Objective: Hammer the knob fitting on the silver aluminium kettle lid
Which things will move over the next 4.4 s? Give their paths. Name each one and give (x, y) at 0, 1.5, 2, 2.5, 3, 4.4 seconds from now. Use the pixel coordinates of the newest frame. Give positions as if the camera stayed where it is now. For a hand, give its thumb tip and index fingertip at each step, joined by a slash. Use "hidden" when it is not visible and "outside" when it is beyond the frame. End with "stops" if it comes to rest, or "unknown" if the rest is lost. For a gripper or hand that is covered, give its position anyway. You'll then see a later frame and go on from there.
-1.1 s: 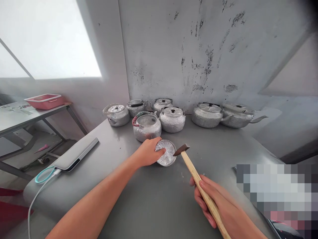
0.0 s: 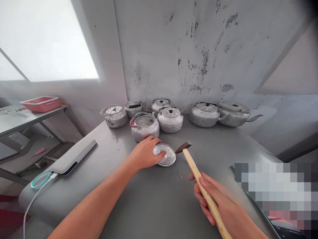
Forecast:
silver aluminium kettle lid: (164, 155) (167, 160) (167, 161) (166, 156) (165, 154) (162, 155)
wooden-handled hammer: (202, 185) (198, 185) (197, 185) (197, 186) (196, 186) (191, 185)
left hand: (165, 152)/(162, 144) (174, 178)/(171, 145) (172, 179)/(171, 147) (166, 169)/(174, 145) (162, 154)/(167, 140) (161, 148)/(160, 147)
right hand: (198, 175)/(200, 199) (195, 177)/(188, 186) (194, 178)/(187, 187) (193, 178)/(196, 201) (192, 182)/(195, 200) (186, 183)/(194, 200)

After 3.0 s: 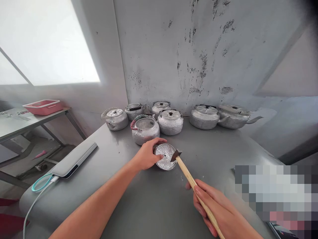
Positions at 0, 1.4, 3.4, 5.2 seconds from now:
left hand: (162, 157)/(167, 142) (161, 151)/(160, 149) (163, 152)/(160, 146) (161, 153)/(158, 148)

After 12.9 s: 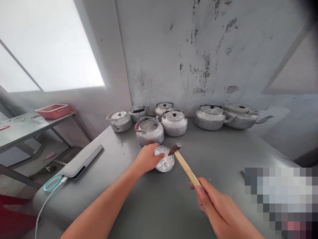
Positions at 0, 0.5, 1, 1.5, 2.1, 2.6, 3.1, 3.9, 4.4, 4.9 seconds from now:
wooden-handled hammer: (199, 187) (198, 186) (197, 186) (199, 185) (196, 189) (209, 176) (207, 180) (208, 178) (206, 181) (211, 189)
left hand: (164, 153)/(161, 150) (164, 153)/(160, 150) (163, 154)/(159, 148) (164, 153)/(160, 149) (164, 154)/(159, 149) (166, 150)/(163, 153) (164, 144)/(168, 148) unknown
right hand: (195, 189)/(196, 204) (191, 187)/(198, 207) (192, 186)/(197, 205) (192, 185)/(200, 205) (193, 184)/(198, 204) (207, 174)/(197, 178) (202, 175)/(201, 178) (199, 173)/(201, 171) (196, 174)/(199, 171) (196, 175)/(198, 171)

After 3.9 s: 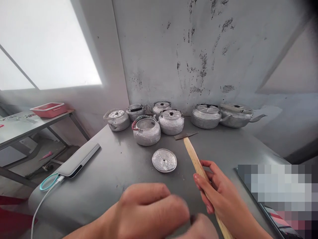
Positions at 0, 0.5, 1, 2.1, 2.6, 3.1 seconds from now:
wooden-handled hammer: (202, 175) (200, 178) (205, 186) (203, 180) stops

